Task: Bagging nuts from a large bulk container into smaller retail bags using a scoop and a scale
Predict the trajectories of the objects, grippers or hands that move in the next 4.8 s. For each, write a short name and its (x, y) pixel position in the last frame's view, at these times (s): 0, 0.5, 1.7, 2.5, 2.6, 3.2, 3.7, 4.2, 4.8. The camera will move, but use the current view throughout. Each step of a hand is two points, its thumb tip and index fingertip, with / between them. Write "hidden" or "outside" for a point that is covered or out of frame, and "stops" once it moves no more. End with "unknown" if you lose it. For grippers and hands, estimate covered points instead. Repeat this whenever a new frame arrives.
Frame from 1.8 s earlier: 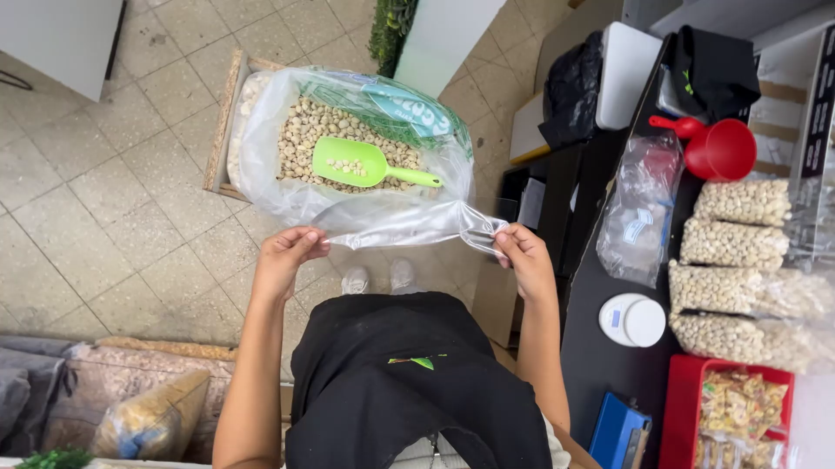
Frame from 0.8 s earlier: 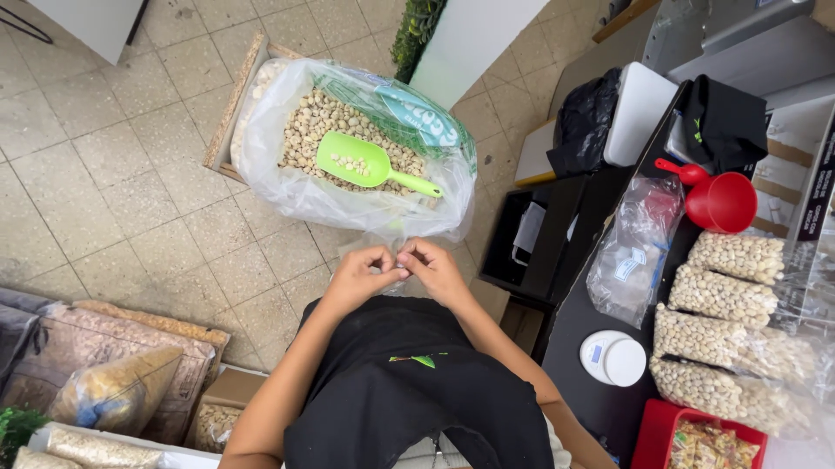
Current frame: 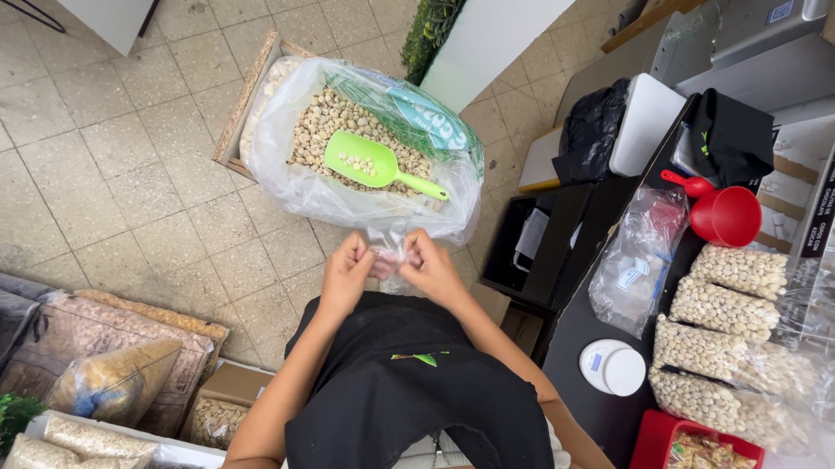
small clear plastic bag: (388, 254) (386, 241) (400, 240) (383, 245) (392, 243) (360, 249) (386, 242) (355, 243) (372, 244)
left hand: (371, 252)/(357, 261) (371, 243)/(358, 230) (396, 269)/(383, 249) (374, 246)/(367, 235) (387, 257)/(380, 246) (343, 214)/(327, 209) (376, 254)/(371, 238) (322, 212)/(321, 207) (367, 243)/(369, 230)
right hand: (399, 266)/(407, 251) (408, 234)/(413, 217) (413, 221)/(412, 207) (398, 230)/(401, 220) (405, 217)/(405, 213) (376, 273)/(377, 244) (404, 221)/(400, 212) (385, 256)/(375, 256) (380, 256)/(375, 228)

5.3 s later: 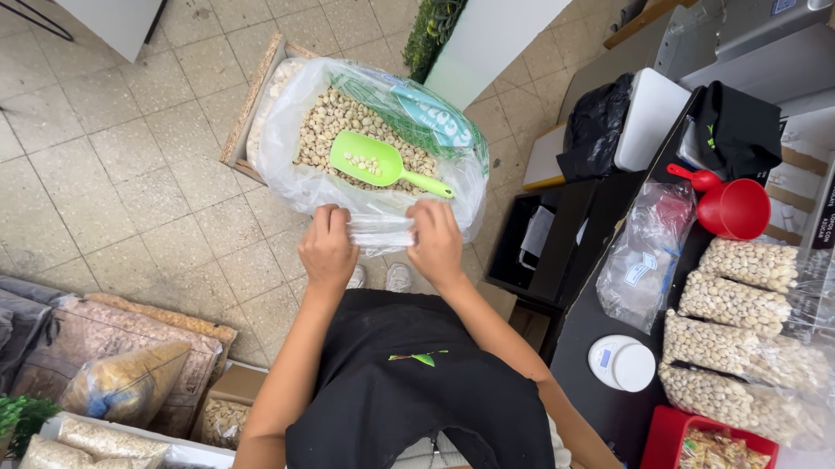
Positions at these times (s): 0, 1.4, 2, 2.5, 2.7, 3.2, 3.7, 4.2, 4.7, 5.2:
small clear plastic bag: (382, 232) (384, 229) (387, 252) (404, 249) (388, 249) (395, 244) (328, 247) (235, 171) (238, 141) (279, 161)
green plastic scoop: (377, 163) (377, 163) (377, 163) (377, 163) (377, 163) (377, 163) (375, 160) (380, 154) (368, 154) (357, 140)
left hand: (335, 221)/(345, 220) (379, 231)/(389, 213) (371, 251)/(375, 238) (390, 262)/(393, 266) (369, 254)/(365, 254) (370, 256)/(380, 253) (295, 267)/(306, 258) (197, 191)/(208, 177) (211, 156)/(210, 129) (245, 166)/(255, 155)
right hand: (418, 223)/(408, 219) (380, 257)/(383, 239) (376, 279)/(373, 277) (387, 272)/(387, 271) (385, 286)/(386, 285) (405, 269)/(395, 260) (406, 179)/(406, 162) (390, 172)/(401, 157) (368, 169)/(383, 143) (374, 152)/(374, 141)

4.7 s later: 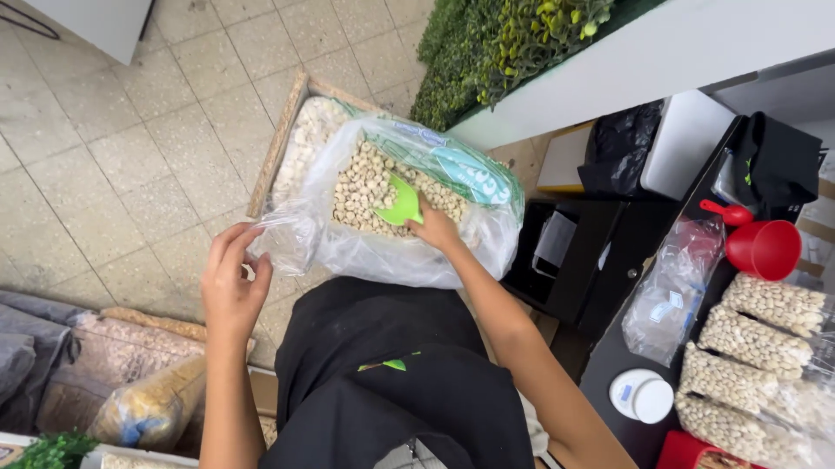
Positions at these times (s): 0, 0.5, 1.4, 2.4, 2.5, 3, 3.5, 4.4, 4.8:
small clear plastic bag: (288, 238) (330, 255) (354, 213) (392, 207) (395, 208) (415, 218) (413, 219) (371, 204) (350, 207)
green plastic scoop: (403, 205) (392, 191) (434, 213) (448, 231) (451, 232) (461, 238) (476, 239) (466, 225) (419, 212)
left hand: (261, 256)/(262, 231) (296, 263)/(307, 253) (329, 231)/(333, 205) (394, 225)/(412, 203) (399, 228)/(417, 206) (408, 233)/(425, 205) (407, 246)/(429, 208) (353, 233)/(359, 191) (335, 248)/(341, 214)
right hand: (404, 221)/(417, 190) (410, 205)/(409, 189) (460, 221)/(460, 216) (469, 260)/(471, 219) (471, 260)/(475, 217) (486, 262)/(481, 218) (504, 266)/(495, 217) (473, 241)/(477, 210) (432, 227)/(435, 196)

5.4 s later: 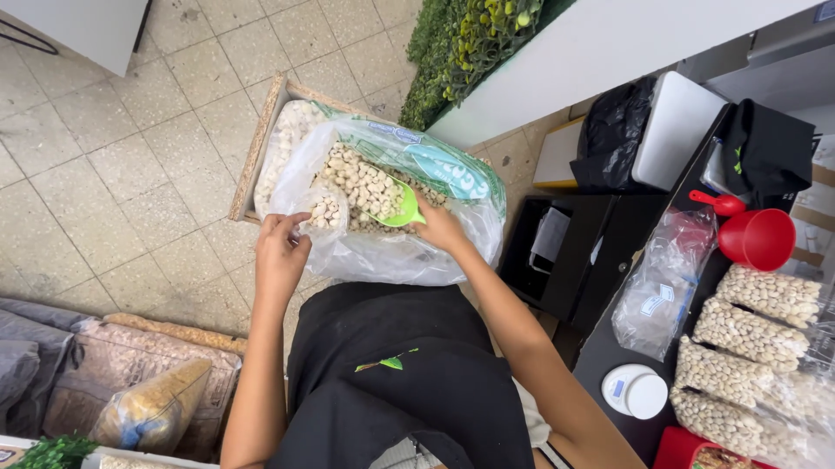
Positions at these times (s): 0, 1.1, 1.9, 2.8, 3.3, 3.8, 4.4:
small clear plastic bag: (324, 212) (384, 216) (391, 218) (375, 210) (370, 218) (379, 218) (390, 217)
green plastic scoop: (388, 201) (434, 243) (429, 244) (457, 234) (427, 220) stops
left hand: (303, 240)/(307, 217) (376, 234)/(388, 198) (375, 241)/(388, 204) (361, 235)/(368, 197) (356, 239)/(377, 200) (357, 239)/(382, 205) (360, 204)/(355, 202)
right hand: (408, 227)/(409, 189) (461, 261)/(458, 215) (460, 246)/(446, 209) (483, 257)/(485, 208) (440, 245)/(452, 214) (397, 221)/(389, 194) (422, 220)/(416, 207)

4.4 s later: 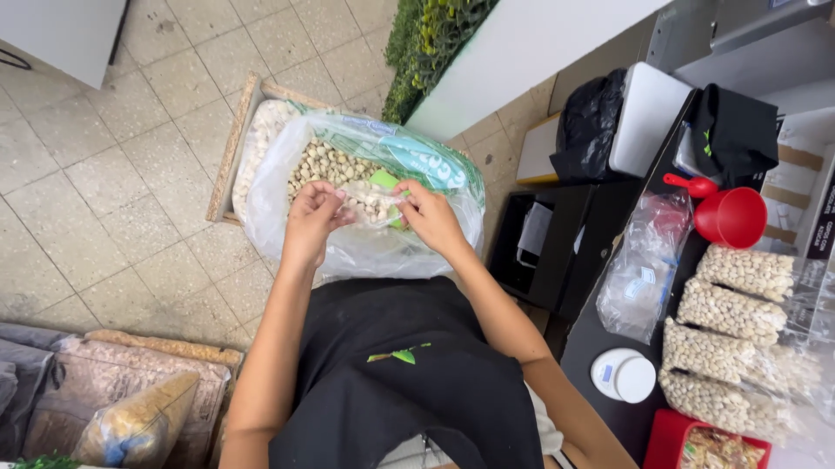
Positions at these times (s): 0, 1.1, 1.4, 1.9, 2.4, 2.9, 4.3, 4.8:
small clear plastic bag: (369, 206) (349, 207) (308, 197) (304, 199) (301, 198) (300, 195) (326, 204) (338, 205)
green plastic scoop: (391, 193) (391, 193) (395, 201) (360, 188) (383, 198) (386, 213) (414, 222) (416, 225)
left hand: (339, 194)/(334, 192) (322, 223)/(332, 196) (288, 216)/(284, 178) (275, 227)/(271, 186) (269, 232)/(265, 182) (267, 229)/(260, 179) (345, 230)/(359, 190) (358, 238)/(371, 197)
right hand: (401, 206)/(394, 194) (385, 205)/(381, 191) (415, 230)/(423, 215) (376, 209)/(381, 196) (418, 224)/(416, 211) (429, 239)/(426, 223) (468, 248)/(462, 237) (465, 249)/(471, 244)

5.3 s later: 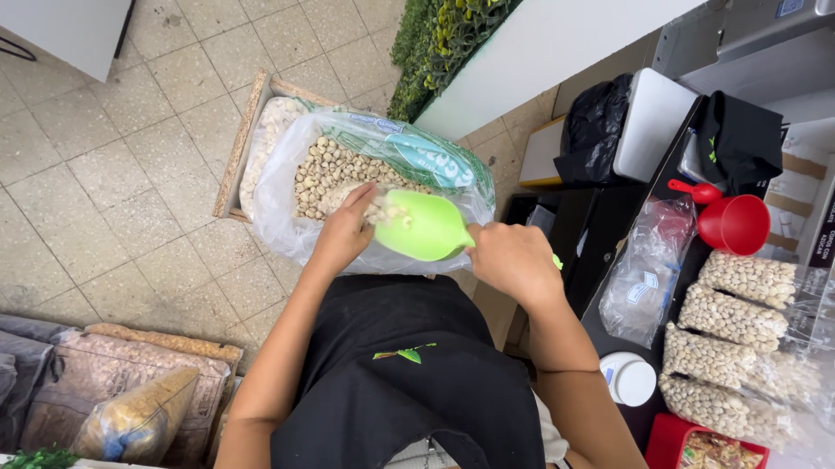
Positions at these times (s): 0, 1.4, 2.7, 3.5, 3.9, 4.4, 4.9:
small clear plastic bag: (352, 203) (401, 209) (565, 345) outside (769, 463) (732, 442) (677, 415)
green plastic scoop: (428, 227) (392, 197) (392, 197) (392, 197) hidden hidden hidden
left hand: (366, 234)/(377, 192) (361, 211)/(380, 194) (561, 322)/(550, 319) outside/(764, 468) (791, 446)/(783, 437) (710, 428)/(763, 410) (668, 411)/(703, 400)
right hand: (473, 250)/(481, 247) (433, 208)/(426, 198) (589, 382)/(589, 378) outside outside outside (645, 400)/(676, 422)

